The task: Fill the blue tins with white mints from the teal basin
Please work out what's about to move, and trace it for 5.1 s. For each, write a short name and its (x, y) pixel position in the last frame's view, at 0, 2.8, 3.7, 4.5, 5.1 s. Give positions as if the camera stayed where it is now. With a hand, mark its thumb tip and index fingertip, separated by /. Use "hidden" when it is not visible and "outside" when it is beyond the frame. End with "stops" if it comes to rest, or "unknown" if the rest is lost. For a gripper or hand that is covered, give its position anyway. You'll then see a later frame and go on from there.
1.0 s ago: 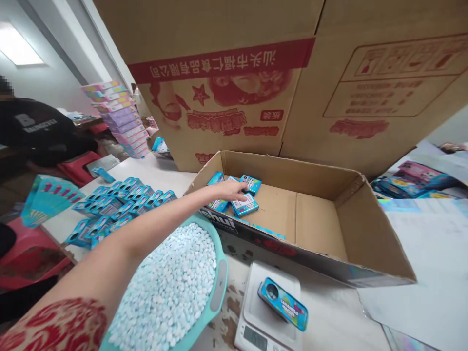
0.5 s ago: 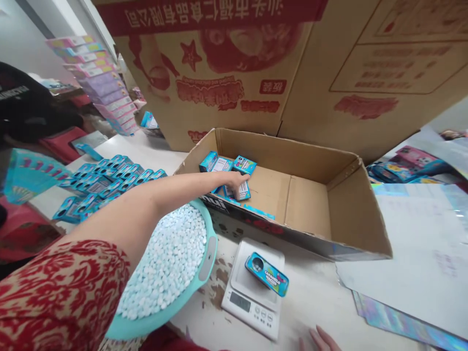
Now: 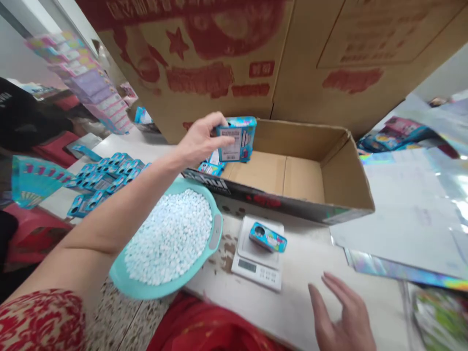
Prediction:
blue mint tin: (236, 139) (276, 244) (174, 235) (163, 228) (166, 224)
handful of white mints: hidden hidden (146, 235) (133, 220) (142, 221)
left hand: (232, 144)/(227, 138) (153, 221)/(154, 212) (151, 214)/(155, 216) (123, 198)/(131, 202) (135, 191)/(138, 200)
right hand: (313, 286)/(323, 277) (272, 232)/(271, 221) (159, 241)/(175, 220) (154, 236)/(158, 224) (158, 233)/(161, 220)

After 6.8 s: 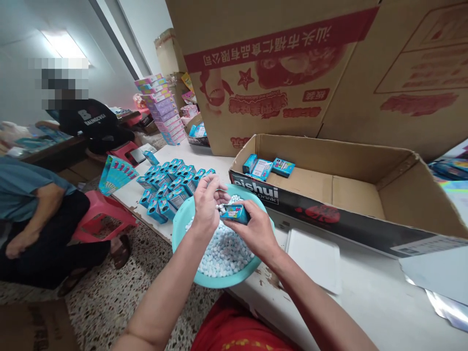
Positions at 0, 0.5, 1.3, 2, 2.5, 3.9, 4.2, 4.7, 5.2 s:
blue mint tin: (234, 214) (247, 210) (238, 215) (228, 219) (232, 215) (249, 220) (316, 238) (325, 250) (324, 250)
handful of white mints: hidden hidden (206, 202) (213, 205) (221, 204) hidden hidden hidden hidden
left hand: (220, 176)/(216, 179) (220, 190)/(220, 193) (209, 185)/(207, 192) (215, 181)/(210, 189) (227, 182)/(218, 183) (216, 176)/(209, 185) (224, 233)/(223, 222) (231, 230)/(227, 232) (212, 191)/(209, 203)
right hand: (226, 220)/(230, 208) (241, 218)/(247, 204) (232, 219)/(235, 210) (224, 223)/(226, 211) (231, 219)/(232, 208) (245, 225)/(251, 210) (315, 242)/(325, 228) (343, 254)/(357, 239) (402, 283)/(404, 281)

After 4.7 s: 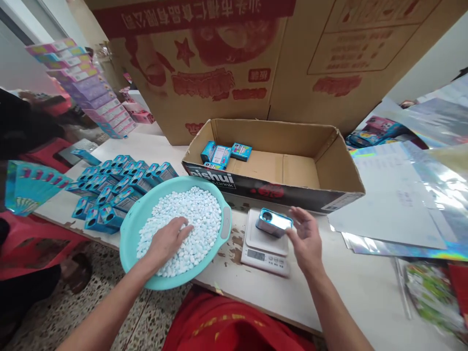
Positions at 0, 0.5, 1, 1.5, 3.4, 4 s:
left hand: (189, 225)/(187, 228) (158, 190)/(157, 204) (173, 201)/(174, 207) (180, 205)/(177, 209) (249, 210)/(252, 211) (262, 213)/(271, 215)
right hand: (284, 225)/(295, 209) (324, 236)/(327, 233) (310, 231)/(312, 228) (308, 234)/(312, 231) (308, 243)/(309, 235) (310, 237)/(311, 232)

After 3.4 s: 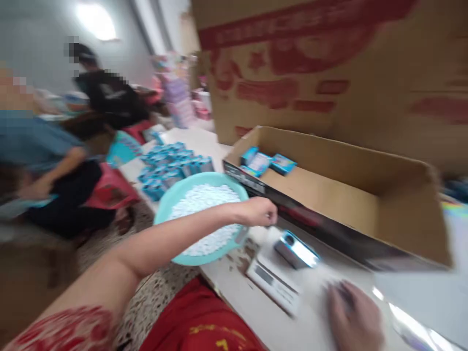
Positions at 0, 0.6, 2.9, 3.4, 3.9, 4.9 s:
blue mint tin: (296, 252) (296, 252) (208, 164) hidden hidden hidden
blue mint tin: (258, 163) (258, 163) (258, 163) (261, 162) (262, 159) (289, 255)
left hand: (278, 226)/(280, 228) (291, 235)/(301, 241) (209, 153)/(209, 149) (265, 165)/(272, 158) (252, 152)/(252, 150) (215, 210)/(214, 194)

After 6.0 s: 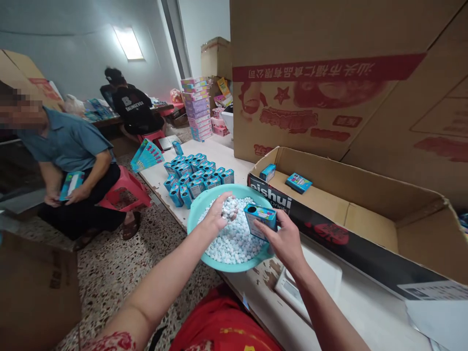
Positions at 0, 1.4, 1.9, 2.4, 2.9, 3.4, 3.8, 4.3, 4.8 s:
blue mint tin: (261, 221) (250, 218) (253, 214) (253, 215) (258, 216) (265, 217) (253, 216) (242, 211) (246, 211)
right hand: (257, 220)/(262, 215) (245, 217)/(249, 211) (246, 217)/(251, 210) (247, 217)/(251, 210) (256, 218)/(261, 209) (266, 217)/(271, 208) (251, 218)/(255, 210) (240, 215)/(242, 206) (241, 214)/(245, 207)

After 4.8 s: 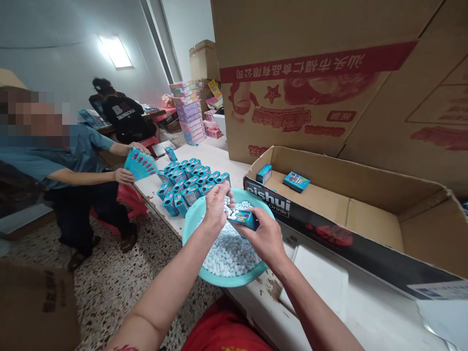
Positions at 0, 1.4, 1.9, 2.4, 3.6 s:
blue mint tin: (242, 218) (323, 252) (331, 263) stops
blue mint tin: (264, 174) (264, 174) (267, 174) (286, 159) (271, 236)
left hand: (231, 180)/(228, 191) (240, 205)/(237, 206) (280, 171)/(275, 168) (289, 155)/(284, 158) (241, 227)/(235, 225)
right hand: (238, 222)/(241, 214) (315, 254)/(324, 243) (338, 272)/(350, 263) (364, 279)/(391, 272) (266, 234)/(271, 225)

